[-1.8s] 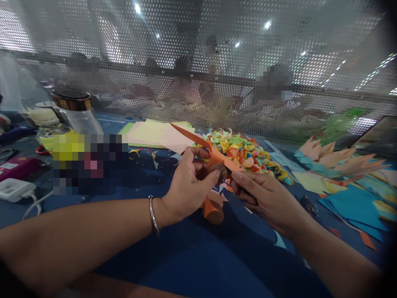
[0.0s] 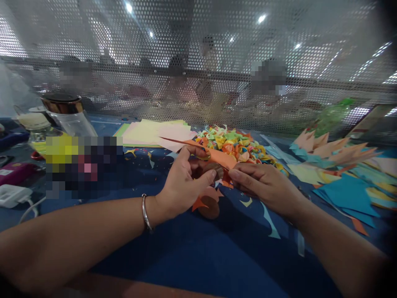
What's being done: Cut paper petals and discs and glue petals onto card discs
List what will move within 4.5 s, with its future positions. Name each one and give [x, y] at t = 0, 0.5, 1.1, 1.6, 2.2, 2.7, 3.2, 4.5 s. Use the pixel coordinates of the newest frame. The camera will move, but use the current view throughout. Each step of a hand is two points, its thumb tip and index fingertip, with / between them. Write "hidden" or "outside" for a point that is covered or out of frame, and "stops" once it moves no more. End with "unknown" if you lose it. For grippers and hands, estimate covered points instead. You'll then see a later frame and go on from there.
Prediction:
small brown card disc: [214, 171] [215, 173] [215, 174] [214, 175] [214, 176] [214, 178] stops
left hand: [223, 174]/[203, 159] [224, 177]/[207, 161] [223, 179]/[206, 161] [222, 184]/[208, 164] [218, 183]/[208, 164] [218, 184]/[209, 165] [220, 184]/[208, 163] [220, 186]/[210, 164]

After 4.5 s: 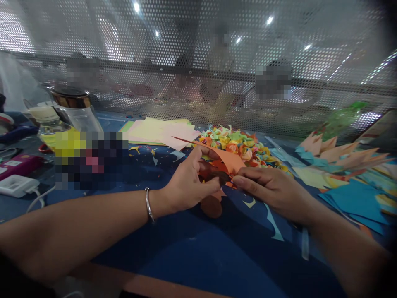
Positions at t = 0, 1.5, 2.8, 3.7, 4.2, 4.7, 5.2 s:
orange paper sheet: [223, 157] [224, 158] [204, 151] stops
dark scissors: [231, 178] [232, 178] [241, 173] [235, 173] stops
small brown card disc: [220, 177] [220, 181] [222, 181] [221, 174] [220, 172] stops
left hand: [224, 183]/[215, 162] [221, 188]/[218, 167] [240, 187]/[221, 176] [230, 175]/[214, 168] stops
right hand: [231, 177]/[246, 195] [230, 182]/[244, 197] [227, 180]/[231, 185] [229, 179]/[236, 190] [229, 178]/[238, 191] stops

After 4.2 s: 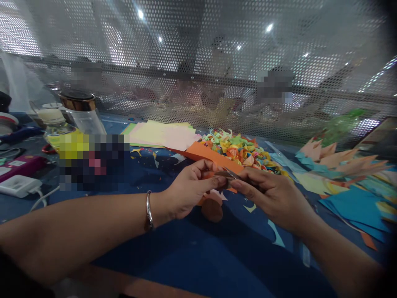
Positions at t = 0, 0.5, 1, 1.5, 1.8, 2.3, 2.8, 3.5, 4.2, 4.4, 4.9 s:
orange paper sheet: [207, 154] [205, 153] [206, 154] [205, 153] [205, 153] [205, 154] [212, 159] [204, 158] [210, 160] [200, 162] [198, 161]
dark scissors: [235, 175] [237, 173] [235, 175] [235, 175] [235, 175] [234, 177] [235, 183] [236, 183] [242, 182] [243, 180] [233, 177]
small brown card disc: [221, 176] [223, 173] [222, 174] [223, 175] [222, 174] [219, 179] [218, 184] [217, 184] [218, 180] [221, 176] [222, 177]
left hand: [233, 180]/[215, 172] [230, 178]/[215, 171] [232, 178]/[215, 170] [234, 179]/[215, 172] [233, 179]/[215, 171] [229, 185]/[222, 174] [218, 188]/[221, 182] [223, 192]/[220, 171] [229, 192]/[228, 174] [233, 179]/[223, 179] [232, 180]/[223, 179]
right hand: [231, 182]/[239, 196] [233, 180]/[239, 193] [231, 182]/[241, 194] [232, 182]/[242, 196] [232, 181]/[241, 195] [229, 182]/[244, 196] [228, 187]/[243, 200] [228, 187]/[240, 201] [224, 184]/[230, 193] [226, 181]/[232, 189] [230, 178]/[234, 194]

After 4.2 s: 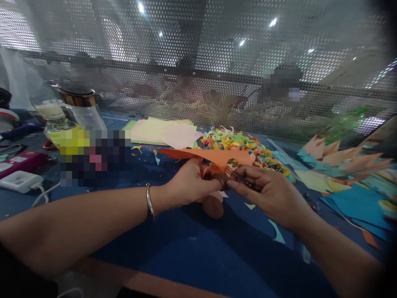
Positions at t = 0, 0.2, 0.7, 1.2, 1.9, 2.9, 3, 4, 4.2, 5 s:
orange paper sheet: [211, 156] [201, 158] [198, 157] [197, 157] [199, 158] [201, 157] [201, 158] [201, 159] [202, 159] [204, 161]
dark scissors: [243, 179] [244, 177] [234, 173] [233, 174] [236, 174] [239, 174] [239, 174] [244, 178] [244, 178] [249, 176]
small brown card disc: [218, 177] [222, 173] [223, 173] [224, 176] [228, 177] [228, 177] [228, 177] [223, 177] [223, 177] [214, 220]
left hand: [230, 189]/[229, 171] [235, 176]/[224, 175] [233, 176]/[224, 176] [243, 188]/[227, 182] [236, 180]/[235, 177] [235, 179]/[239, 179] [235, 180]/[239, 181] [227, 183]/[232, 186] [225, 184]/[229, 187] [233, 221]/[227, 218]
right hand: [225, 181]/[231, 190] [227, 177]/[233, 186] [231, 175]/[235, 191] [232, 176]/[241, 195] [234, 176]/[242, 194] unknown

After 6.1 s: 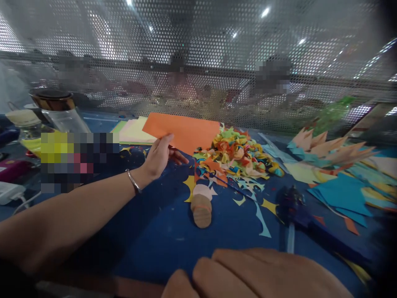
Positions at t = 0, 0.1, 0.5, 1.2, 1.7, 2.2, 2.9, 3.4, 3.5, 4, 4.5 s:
orange paper sheet: [182, 132] [180, 129] [177, 128] [172, 134] [163, 145] stops
dark scissors: hidden hidden hidden [204, 191] [229, 180] [227, 186] [224, 186] [227, 188] [225, 187] [230, 202] [231, 202]
pale pink paper disc: [202, 191] [202, 191] [202, 191] [202, 191] [202, 191] [202, 191] [206, 194] [203, 173] [203, 174] [205, 179] [205, 179]
left hand: [176, 136]/[185, 142] [176, 135]/[185, 141] [175, 135]/[186, 141] [175, 143]/[172, 140] [182, 152]/[183, 152] [214, 242]/[207, 218] [201, 195]/[200, 191] [204, 170]/[202, 171] [205, 174]/[204, 173] [210, 175]/[212, 182] [217, 184]/[214, 186]

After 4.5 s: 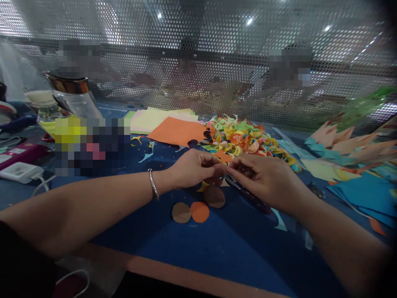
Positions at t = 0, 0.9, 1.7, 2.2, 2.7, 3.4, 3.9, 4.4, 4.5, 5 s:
pale pink paper disc: [218, 169] [222, 167] [226, 169] [225, 174] [217, 163] [219, 161] [221, 167] stops
left hand: [232, 173]/[228, 176] [226, 170]/[223, 168] [218, 177]/[225, 162] [229, 179]/[222, 178] [220, 166]/[218, 159] [223, 164]/[219, 161] [223, 168]/[225, 173] [224, 172]/[226, 178] [224, 171]/[226, 177] [234, 172]/[222, 169]
right hand: [227, 170]/[232, 176] [226, 172]/[233, 179] [228, 174]/[241, 182] [228, 179]/[238, 186] [232, 171]/[231, 173] [229, 171]/[227, 174] [229, 167]/[228, 171] [226, 170]/[229, 173] [226, 170]/[228, 172] [227, 168]/[231, 170]

